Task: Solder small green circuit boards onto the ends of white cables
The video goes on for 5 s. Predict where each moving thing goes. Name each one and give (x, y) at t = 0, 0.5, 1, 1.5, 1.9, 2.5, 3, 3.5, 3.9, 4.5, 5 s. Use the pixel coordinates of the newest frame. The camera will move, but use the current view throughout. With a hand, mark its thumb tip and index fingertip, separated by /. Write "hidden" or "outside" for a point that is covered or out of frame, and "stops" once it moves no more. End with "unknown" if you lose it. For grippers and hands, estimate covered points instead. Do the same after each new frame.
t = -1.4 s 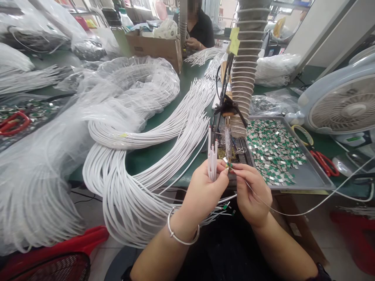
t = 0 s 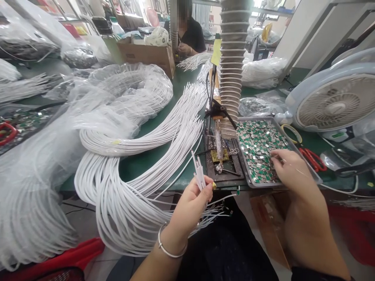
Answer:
bunch of white cables: (200, 176) (203, 175) (199, 175) (201, 174) (203, 174) (210, 177) (209, 177) (209, 174) (209, 174) (210, 170) (209, 167)
solder wire: (316, 181) (314, 185) (315, 213) (300, 224) (289, 227) (284, 223) (283, 223) (294, 250) (284, 227) (283, 221) (281, 217)
small green circuit board: hidden hidden (259, 163) (242, 176) (231, 180) (225, 179) (225, 179) (223, 180) (224, 176) (225, 172) (225, 168)
left hand: (212, 183)/(212, 184) (213, 184)/(212, 179) (214, 184)/(211, 179) (212, 179)/(211, 179) (216, 179)/(217, 180) (223, 181)/(223, 181) (221, 181)/(222, 180) (221, 178)/(221, 178) (222, 177)/(221, 178) (223, 174)/(221, 174) (220, 170)/(221, 170)
right hand: (274, 158)/(269, 155) (258, 160)/(254, 164) (263, 164)/(258, 164) (248, 179)/(242, 176) (237, 184)/(234, 182) (230, 184)/(229, 183) (230, 184)/(227, 182) (237, 195)/(231, 184) (234, 192)/(227, 187) (235, 184)/(227, 179) (233, 181)/(226, 175)

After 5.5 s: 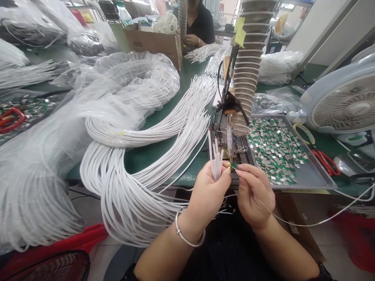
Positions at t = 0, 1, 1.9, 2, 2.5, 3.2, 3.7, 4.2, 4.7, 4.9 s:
bunch of white cables: (216, 164) (216, 164) (216, 168) (216, 169) (216, 173) (215, 163) (217, 160) (216, 160) (215, 175) (217, 178)
solder wire: (296, 225) (296, 223) (299, 223) (302, 230) (300, 228) (297, 215) (299, 217) (298, 216) (299, 223) (304, 229)
small green circuit board: (234, 165) (233, 165) (233, 170) (232, 172) (232, 177) (229, 166) (231, 164) (231, 164) (229, 177) (230, 184)
left hand: (229, 168)/(229, 168) (228, 168)/(228, 169) (229, 173)/(228, 173) (229, 175)/(229, 175) (229, 179)/(229, 185) (228, 172)/(226, 176) (229, 168)/(228, 172) (229, 168)/(228, 173) (226, 179)/(228, 184) (225, 181)/(228, 190)
right hand: (241, 180)/(235, 173) (240, 177)/(234, 171) (245, 182)/(238, 175) (246, 182)/(238, 174) (239, 181)/(232, 175) (240, 180)/(235, 176) (242, 177)/(236, 172) (240, 176)/(235, 172) (242, 190)/(235, 183) (249, 190)/(242, 184)

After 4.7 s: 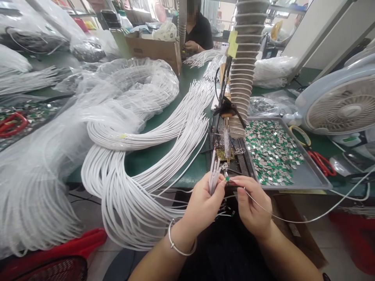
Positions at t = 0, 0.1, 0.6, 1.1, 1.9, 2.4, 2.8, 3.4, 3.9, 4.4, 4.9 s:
bunch of white cables: (214, 176) (215, 180) (213, 180) (213, 178) (225, 187) (218, 186) (216, 186) (214, 186) (214, 187) (211, 182) (212, 176)
solder wire: (294, 222) (300, 228) (318, 202) (322, 215) (304, 237) (297, 226) (293, 222) (293, 220) (293, 221) (304, 237) (295, 225)
small green circuit board: (227, 178) (228, 185) (244, 190) (244, 190) hidden hidden hidden hidden hidden hidden hidden
small green circuit board: hidden hidden hidden (266, 164) (238, 182) (238, 183) (233, 183) (233, 182) (233, 182) (228, 177) (230, 171)
left hand: (225, 180)/(226, 185) (223, 183)/(227, 191) (222, 185)/(226, 185) (218, 182)/(226, 182) (230, 190)/(235, 199) (228, 185)/(225, 191) (228, 186)/(225, 187) (230, 183)/(227, 191) (228, 185)/(226, 195) (225, 180)/(224, 183) (227, 174)/(226, 176)
right hand: (240, 190)/(233, 184) (246, 191)/(239, 185) (266, 168)/(262, 165) (269, 168)/(264, 165) (246, 192)/(240, 192) (244, 188)/(235, 186) (240, 185)/(236, 186) (238, 185)/(234, 185) (238, 186)/(235, 185) (251, 192)/(245, 180) (242, 189)/(236, 180)

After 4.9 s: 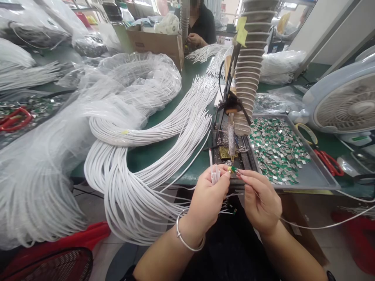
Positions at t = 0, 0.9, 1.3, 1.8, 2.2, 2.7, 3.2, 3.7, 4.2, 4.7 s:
bunch of white cables: (215, 174) (215, 169) (215, 169) (216, 175) (215, 175) (216, 173) (216, 168) (216, 166) (216, 168) (215, 170)
solder wire: (302, 226) (299, 221) (299, 220) (302, 220) (301, 215) (301, 215) (298, 208) stops
left hand: (230, 172)/(229, 174) (232, 168)/(230, 168) (232, 167)/(230, 168) (231, 174)/(230, 178) (231, 176)/(232, 180) (231, 177)/(227, 182) (229, 170)/(226, 175) stops
right hand: (246, 187)/(240, 179) (244, 181)/(238, 172) (244, 181)/(237, 173) (248, 180)/(240, 172) (242, 179)/(236, 177) (247, 181)/(242, 170) (243, 179)/(236, 174) (244, 177)/(238, 171) (243, 178)/(237, 173) (245, 179)/(240, 175)

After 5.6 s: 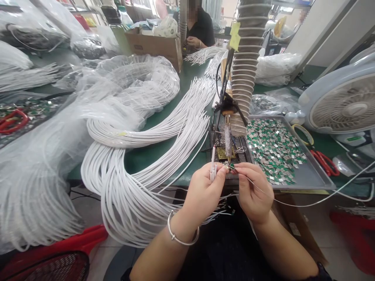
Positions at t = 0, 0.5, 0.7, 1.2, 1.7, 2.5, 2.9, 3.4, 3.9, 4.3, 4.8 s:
bunch of white cables: (213, 169) (211, 168) (211, 169) (212, 173) (213, 174) (213, 167) (212, 168) (214, 173) (220, 202) (220, 204) (212, 195)
solder wire: (294, 205) (294, 207) (293, 207) (295, 209) (292, 201) (292, 202) (293, 202) (293, 204) (313, 220) (335, 231) (352, 211)
small green circuit board: (231, 165) (231, 165) (231, 167) (230, 170) (228, 167) (227, 162) (228, 163) (228, 167) (240, 197) hidden hidden
left hand: (227, 168)/(229, 173) (227, 168)/(229, 173) (227, 168)/(228, 174) (226, 173)/(226, 179) (227, 175)/(225, 180) (227, 170)/(226, 174) (227, 170)/(226, 175) (226, 175)/(224, 181) (224, 197)/(233, 197) (229, 202)/(233, 210) (225, 196)/(226, 203)
right hand: (241, 176)/(235, 172) (240, 175)/(234, 172) (240, 178)/(234, 174) (243, 180)/(237, 174) (241, 179)/(235, 176) (239, 175)/(233, 171) (239, 176)/(234, 172) (239, 181)/(233, 177) (258, 191)/(251, 186) (272, 197)/(264, 194) (281, 168)/(273, 166)

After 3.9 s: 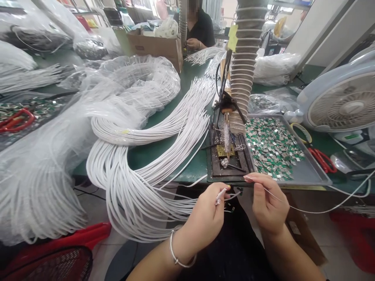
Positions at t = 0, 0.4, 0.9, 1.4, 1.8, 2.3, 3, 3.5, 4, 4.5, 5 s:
bunch of white cables: (220, 197) (220, 199) (212, 190) (214, 177) (210, 174) (211, 174) (214, 175) (215, 178) (215, 179) (211, 172) (211, 167)
solder wire: (308, 212) (328, 222) (345, 204) (321, 181) (314, 197) (300, 219) (285, 209) (284, 208) (285, 207) (288, 233) (285, 212)
small green circuit board: hidden hidden hidden hidden (262, 159) (242, 174) (229, 174) (230, 176) (230, 176) (227, 171) (228, 165)
left hand: (223, 193)/(232, 193) (228, 197)/(232, 205) (224, 191)/(225, 198) (222, 182)/(220, 178) (222, 179)/(218, 177) (223, 174)/(221, 177) (224, 175)/(226, 177) (226, 178)/(226, 186) (227, 179)/(224, 190) (223, 172)/(223, 175) (224, 168)/(224, 171)
right hand: (256, 186)/(249, 181) (269, 192)/(262, 189) (278, 165)/(270, 163) (262, 158)/(259, 163) (263, 161)/(261, 163) (246, 177)/(243, 177) (236, 177)/(231, 177) (235, 177)/(231, 178) (236, 178)/(231, 179) (244, 185)/(241, 170) (239, 179)/(232, 174)

